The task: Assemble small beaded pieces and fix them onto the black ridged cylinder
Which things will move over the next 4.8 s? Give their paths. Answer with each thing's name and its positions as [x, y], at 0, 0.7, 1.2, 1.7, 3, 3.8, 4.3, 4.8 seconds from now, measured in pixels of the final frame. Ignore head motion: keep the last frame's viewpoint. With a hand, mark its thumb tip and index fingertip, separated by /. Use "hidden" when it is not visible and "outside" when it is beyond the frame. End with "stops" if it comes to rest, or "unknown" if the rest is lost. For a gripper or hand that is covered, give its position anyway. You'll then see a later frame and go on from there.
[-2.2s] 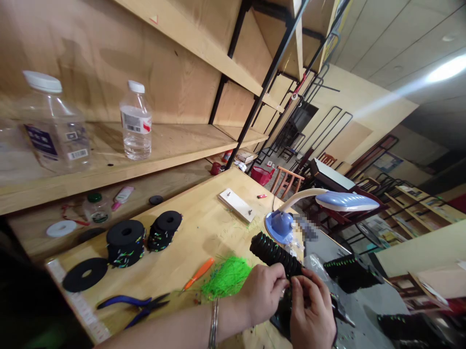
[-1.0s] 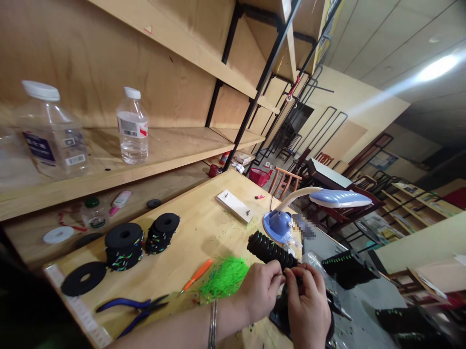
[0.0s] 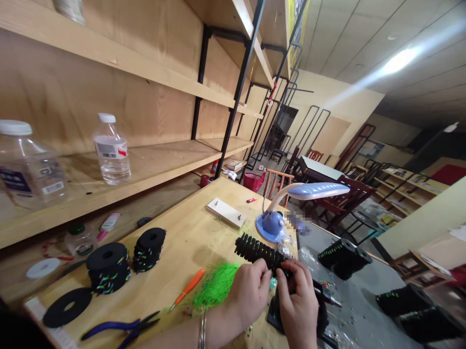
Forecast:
left hand: [268, 270]/[267, 285] [266, 268]/[266, 282] [259, 286]/[259, 296] [265, 270]/[262, 268] [259, 275]/[251, 279] [241, 292]/[232, 295] [237, 295]/[227, 298] [233, 305]/[237, 298]
right hand: [280, 270]/[281, 267] [277, 265]/[281, 261] [277, 271]/[282, 255] [270, 289]/[279, 268] [289, 261]/[287, 250] [277, 277]/[276, 264] [276, 280]/[276, 267] [275, 267]/[279, 257]

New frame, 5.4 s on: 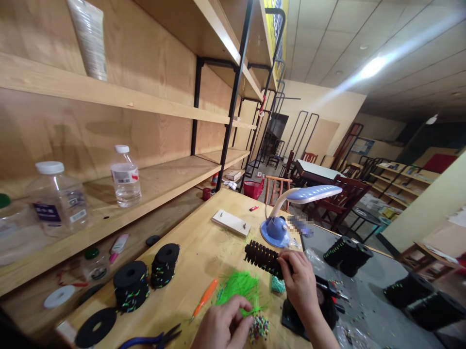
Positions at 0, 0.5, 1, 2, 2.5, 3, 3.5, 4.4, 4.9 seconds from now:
black ridged cylinder: [268, 259] [268, 259] [281, 264] [277, 262] [275, 260] [272, 260] [269, 259] [272, 262] [272, 262]
left hand: [251, 315]/[252, 317] [262, 302]/[265, 304] [276, 264]/[284, 264] [278, 260]/[279, 270] [269, 256]/[268, 266] [285, 279]/[278, 288] [279, 268]/[276, 284] unknown
right hand: [281, 256]/[280, 261] [283, 266]/[282, 270] [292, 256]/[286, 252] [295, 275]/[288, 267] [292, 288]/[286, 279] [296, 286]/[291, 272] [293, 262]/[287, 258] outside unknown

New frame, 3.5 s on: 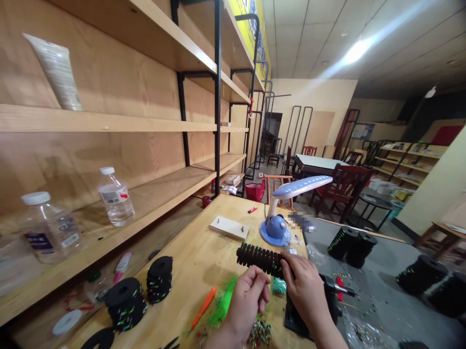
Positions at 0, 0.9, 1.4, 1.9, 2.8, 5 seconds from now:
right hand: [284, 260]/[280, 256] outside unknown

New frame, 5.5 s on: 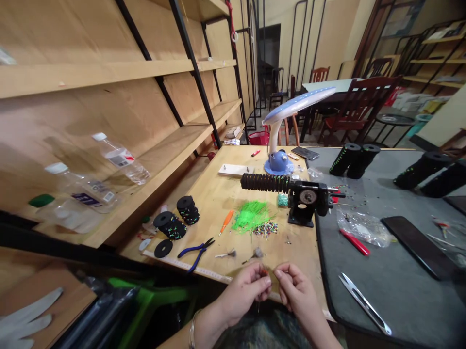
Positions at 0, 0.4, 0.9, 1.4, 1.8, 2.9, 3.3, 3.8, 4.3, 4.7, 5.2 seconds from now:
thin threader with orange beads: [263, 277] [271, 285] [273, 286] [272, 284] [269, 283] [270, 284] [266, 279] stops
left hand: [275, 277]/[271, 279] [282, 290]/[274, 292] [279, 287]/[273, 291] [282, 290]/[276, 295] [279, 285]/[273, 292] [281, 285]/[274, 292] [275, 280]/[270, 286] [272, 282]/[269, 287] [270, 280]/[269, 286] [269, 280]/[269, 284] [271, 287]/[272, 290]
right hand: [277, 268]/[276, 276] [277, 280]/[275, 288] [279, 281]/[278, 291] [278, 281]/[276, 291] [279, 281]/[278, 293] [281, 280]/[279, 291] [284, 281]/[281, 292] [278, 288]/[280, 304] [277, 285]/[278, 300] [278, 285]/[279, 301] [279, 282]/[279, 297]

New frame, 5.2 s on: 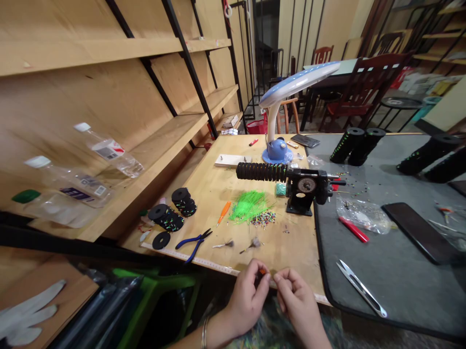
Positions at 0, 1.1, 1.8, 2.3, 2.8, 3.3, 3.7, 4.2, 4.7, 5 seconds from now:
thin threader with orange beads: [263, 271] [266, 281] [258, 280] [246, 246] [267, 272] [260, 282] [242, 279] [220, 246] [204, 223] [204, 223]
left hand: [268, 275]/[269, 278] [270, 283]/[272, 286] [260, 261]/[264, 265] [244, 247]/[249, 245] [269, 273]/[267, 272] [264, 269]/[265, 278] [248, 263]/[250, 270] [208, 226]/[210, 216] [221, 245]/[229, 237] [232, 250]/[236, 242]
right hand: [276, 271]/[276, 284] [279, 271]/[278, 279] [269, 284]/[275, 293] [280, 276]/[283, 288] [276, 276]/[277, 287] [270, 274]/[265, 256] [262, 274]/[268, 286] [273, 269]/[274, 281] [274, 272]/[275, 284] [269, 276]/[269, 287]

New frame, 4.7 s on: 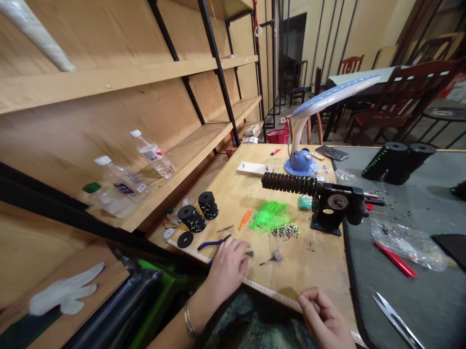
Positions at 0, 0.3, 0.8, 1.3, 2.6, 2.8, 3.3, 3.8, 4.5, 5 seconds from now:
gray bead bunch with white stem: [250, 254] [254, 256] [281, 299] [282, 300] [279, 297] [278, 297] [277, 297] [275, 293] [278, 295] [281, 300]
left hand: [242, 254]/[250, 247] [252, 260]/[256, 253] [290, 301]/[280, 300] [294, 304]/[282, 300] [286, 296]/[280, 298] [286, 297]/[280, 300] [287, 298]/[281, 300] [288, 295]/[280, 298] [286, 300]/[284, 303] [287, 307]/[286, 307]
right hand: [300, 294]/[299, 307] [295, 297]/[293, 309] [290, 294]/[289, 304] [290, 294]/[289, 305] [283, 302]/[291, 321] [284, 301]/[291, 319] [287, 300]/[292, 318] [284, 302]/[292, 320] [290, 296]/[290, 308] [295, 291]/[294, 303]

